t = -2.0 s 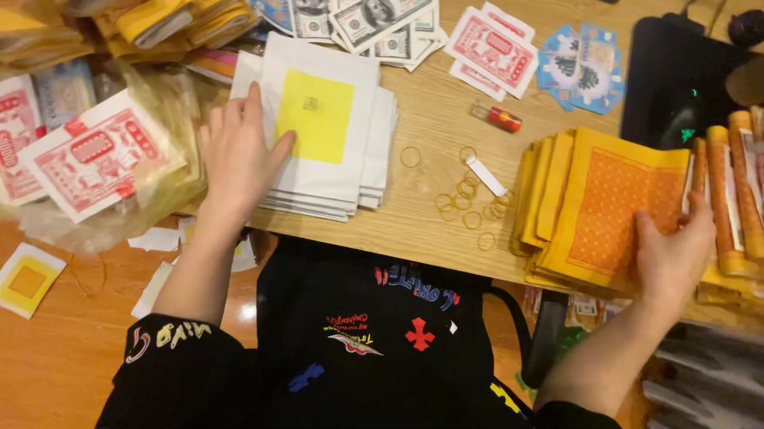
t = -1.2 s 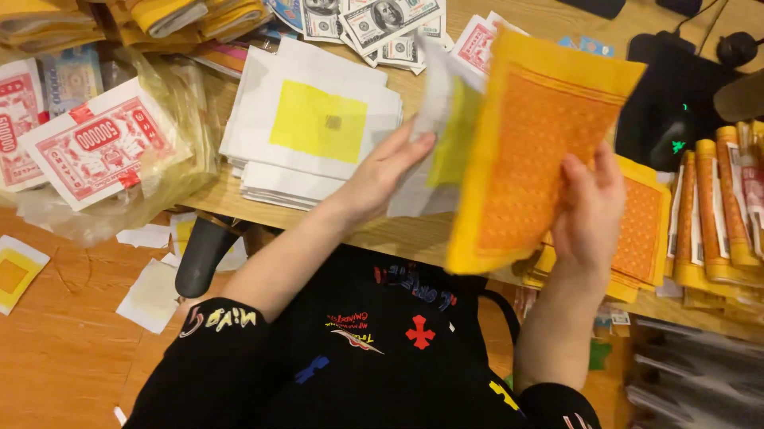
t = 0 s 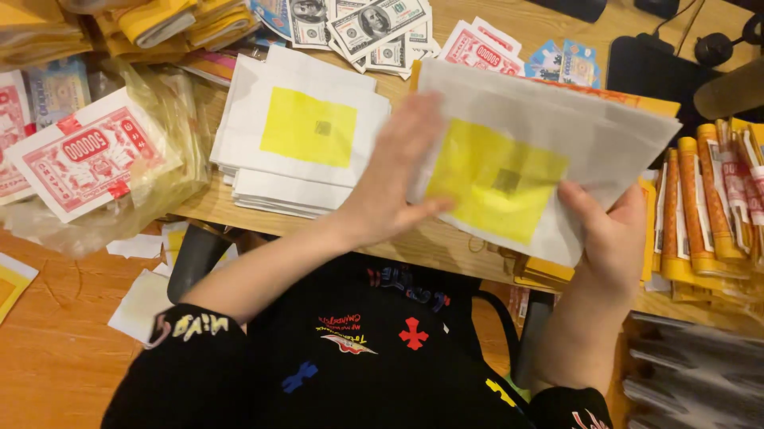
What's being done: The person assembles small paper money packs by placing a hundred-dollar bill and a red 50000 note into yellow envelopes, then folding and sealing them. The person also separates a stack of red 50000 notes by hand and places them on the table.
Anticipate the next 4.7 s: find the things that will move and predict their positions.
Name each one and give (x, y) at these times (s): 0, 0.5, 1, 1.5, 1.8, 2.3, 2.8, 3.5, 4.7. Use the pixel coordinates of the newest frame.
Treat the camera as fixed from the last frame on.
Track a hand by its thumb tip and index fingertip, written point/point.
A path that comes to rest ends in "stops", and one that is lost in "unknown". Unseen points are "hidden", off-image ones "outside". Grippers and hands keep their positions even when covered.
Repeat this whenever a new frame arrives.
white paper with yellow square: (513, 173) (505, 238) (496, 232) hidden hidden hidden hidden hidden hidden
yellow paper with orange pattern: (573, 95) (525, 210) (463, 209) (447, 163) (447, 170) (469, 179) (561, 141) (527, 151) (447, 128)
hundred-dollar bill: (376, 21) (376, 21) (376, 21) (376, 21) (376, 21) (376, 21) (376, 21) hidden (459, 113)
left hand: (451, 202)/(447, 119) (390, 179)/(466, 179) (467, 202)/(485, 196) (450, 167)/(437, 131) (457, 174)/(443, 152) (472, 208)/(448, 169) (451, 119)/(453, 110) unknown
right hand: (567, 186)/(585, 154) (621, 257)/(567, 191) (532, 157)/(496, 133) (451, 175)/(466, 137) (481, 165)/(483, 138) (493, 160)/(519, 129) (544, 148)/(557, 132) (539, 151)/(539, 136) (569, 53)/(552, 65)

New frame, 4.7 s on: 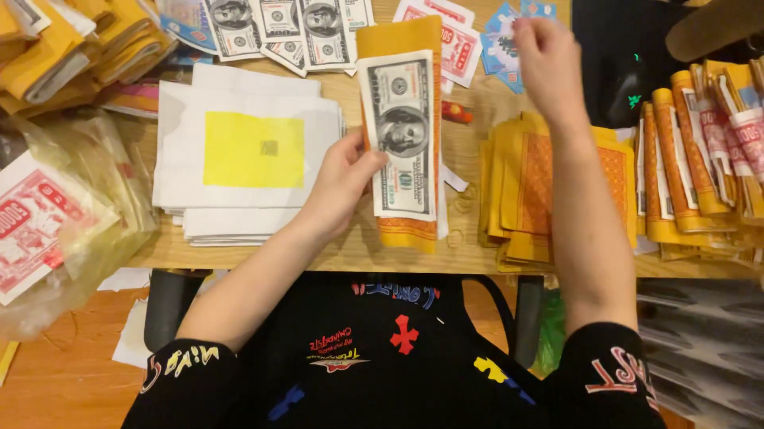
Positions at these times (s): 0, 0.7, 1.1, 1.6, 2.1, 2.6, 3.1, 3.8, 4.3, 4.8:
yellow paper with orange pattern: (403, 133) (392, 142) (394, 122) (376, 134) (357, 143) (345, 124) (371, 149) (367, 159) (392, 149) (368, 186)
hundred-dollar bill: (401, 136) (383, 140) (382, 129) (359, 149) (336, 148) (344, 122) (364, 94) (367, 141) (389, 178) (367, 151)
blue banknote: hidden (540, 23) (457, 87) (406, 106) (384, 100) hidden hidden hidden hidden hidden
red 50000 note: (456, 45) (456, 45) (456, 45) (456, 45) (416, 32) (440, 30) (413, 145) (386, 184) (401, 206) (383, 199)
left hand: (389, 157)/(395, 137) (365, 155)/(379, 127) (368, 145)/(381, 119) (355, 159)/(369, 139) (331, 162)/(342, 152) (333, 149)/(337, 118) (348, 162)/(364, 114) (364, 177)/(358, 148) (377, 193)/(376, 155) (355, 174)/(359, 151)
right hand: (524, 29)/(508, 43) (557, 39)/(561, 20) (482, 81)/(476, 97) (410, 126)/(387, 108) (441, 73)/(432, 46) (441, 55)/(439, 42) (411, 179)/(374, 159) (393, 227)/(413, 132) (408, 197)/(422, 176) (416, 211)/(421, 189)

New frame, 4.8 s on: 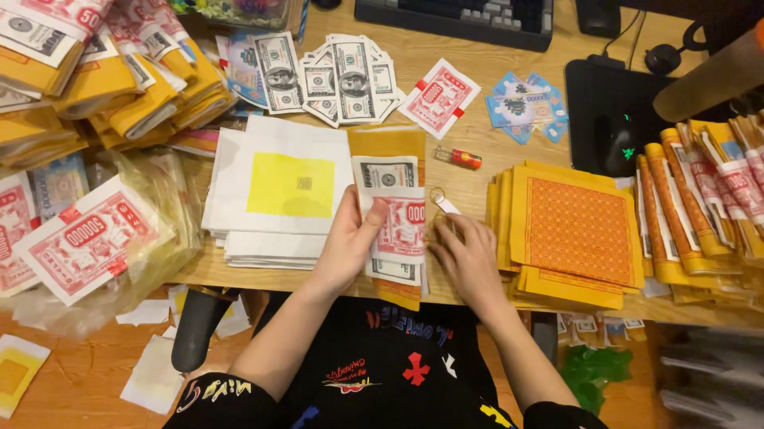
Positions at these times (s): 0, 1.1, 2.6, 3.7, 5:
yellow paper with orange pattern: (389, 214) (417, 233) (421, 181) (468, 183) hidden
hundred-dollar bill: (389, 185) (416, 199) (407, 187) (473, 179) hidden
red 50000 note: (401, 226) (424, 242) hidden (449, 224) hidden
rubber band: (432, 238) (447, 227) hidden hidden hidden
left hand: (379, 203)/(382, 186) (405, 216)/(413, 195) (454, 225)/(437, 218) (429, 223)/(422, 183) (64, 178)/(56, 148)
right hand: (430, 246)/(435, 226) (429, 222)/(428, 216) (448, 209)/(447, 214) (469, 194)/(486, 185) (503, 244)/(494, 219)

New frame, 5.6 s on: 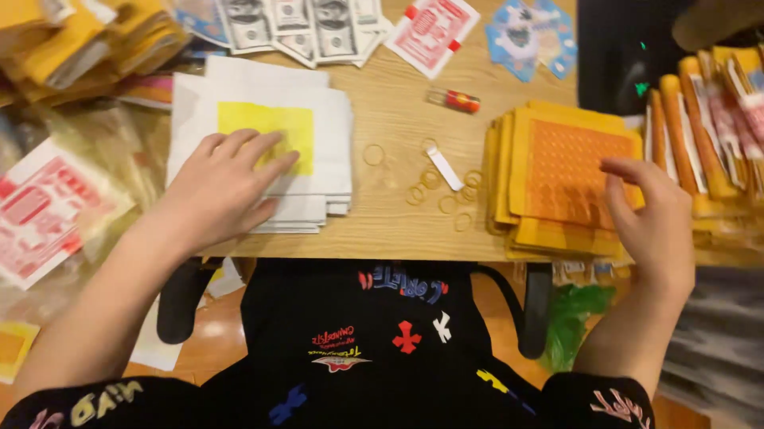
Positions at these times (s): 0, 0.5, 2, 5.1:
white paper with yellow square: (265, 137) (265, 137) (434, 117) (424, 235)
yellow paper with orange pattern: (575, 173) (575, 173) (517, 90) (459, 195)
left hand: (276, 199)/(291, 155) (268, 197)/(305, 141) (499, 181)/(470, 88) (545, 229)/(555, 221)
right hand: (607, 180)/(597, 167) (580, 236)/(564, 186) (500, 172)/(495, 103) (508, 235)/(493, 214)

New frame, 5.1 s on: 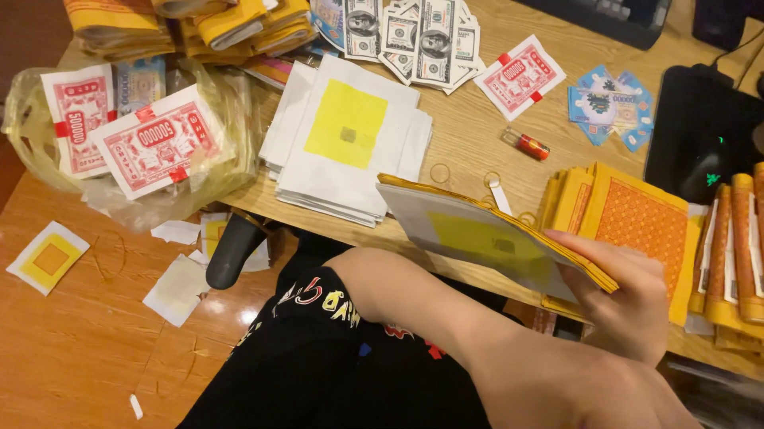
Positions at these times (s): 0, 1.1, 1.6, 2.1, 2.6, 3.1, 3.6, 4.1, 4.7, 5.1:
white paper with yellow square: (483, 241) (573, 190) (560, 218) (547, 245) hidden hidden hidden hidden hidden hidden
yellow paper with orange pattern: (513, 223) (650, 134) (552, 227) (531, 217) (554, 201) (596, 193) (588, 195) (583, 187) (574, 173) (490, 149)
hundred-dollar bill: (434, 42) (434, 42) (434, 42) (434, 42) (434, 42) (434, 42) hidden hidden (573, 121) hidden
left hand: (589, 276)/(601, 271) (511, 164)/(518, 150) (431, 185)/(487, 206) (533, 202)/(546, 182) (532, 214)/(534, 183) (436, 29)/(432, 34) (449, 51)/(431, 36) (439, 20)/(434, 22) (544, 161)/(563, 144) (483, 152)/(487, 138)
right hand: (563, 261)/(554, 238) (646, 209)/(647, 198) (648, 239)/(626, 240) (672, 149)/(623, 113) (558, 163)/(577, 143) (606, 181)/(610, 157) (593, 179)/(603, 159) (603, 174)/(602, 155) (605, 157)/(637, 143) (628, 94)/(617, 94)

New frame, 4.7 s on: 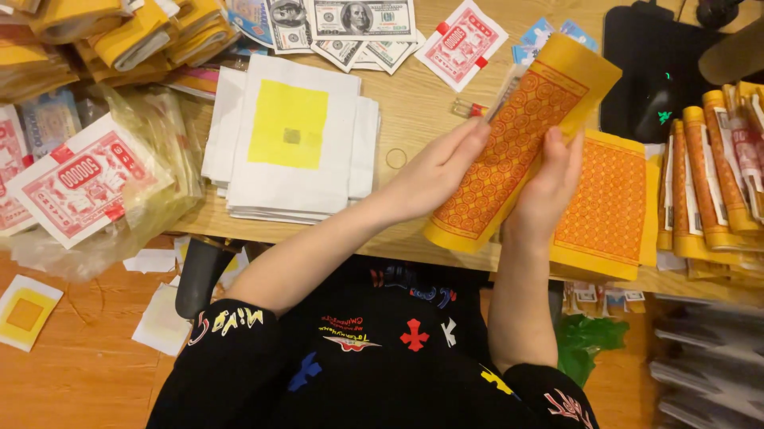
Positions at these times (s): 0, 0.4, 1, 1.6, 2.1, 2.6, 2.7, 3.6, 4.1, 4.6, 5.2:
yellow paper with orange pattern: (522, 143) (434, 132) (433, 162) (429, 172) (421, 172) (430, 117) (438, 115) (362, 112) (393, 113) (390, 109) (413, 126)
blue banknote: hidden (548, 51) (548, 51) (550, 56) (564, 29) (520, 76) (498, 104) (366, 113) (381, 113) (382, 115) (407, 133)
red 50000 note: (461, 45) (461, 45) (461, 45) (461, 45) (461, 45) (461, 45) (461, 45) (463, 26) (459, 91) (466, 111) (492, 134)
left hand: (487, 137)/(506, 114) (425, 136)/(430, 120) (423, 158)/(431, 145) (420, 169)/(430, 154) (414, 166)/(423, 153) (423, 120)/(421, 102) (429, 116)/(425, 93) (359, 128)/(356, 102) (377, 113)/(385, 110) (384, 110)/(388, 99) (399, 126)/(388, 94)
right hand: (549, 122)/(579, 100) (567, 48)/(556, 50) (566, 76)/(561, 41) (560, 84)/(574, 56) (571, 52)/(593, 52) (523, 91)/(518, 82) (503, 112)/(489, 109) (464, 64)/(456, 53) (457, 96)/(464, 73) (505, 140)/(494, 84) (445, 150)/(478, 114)

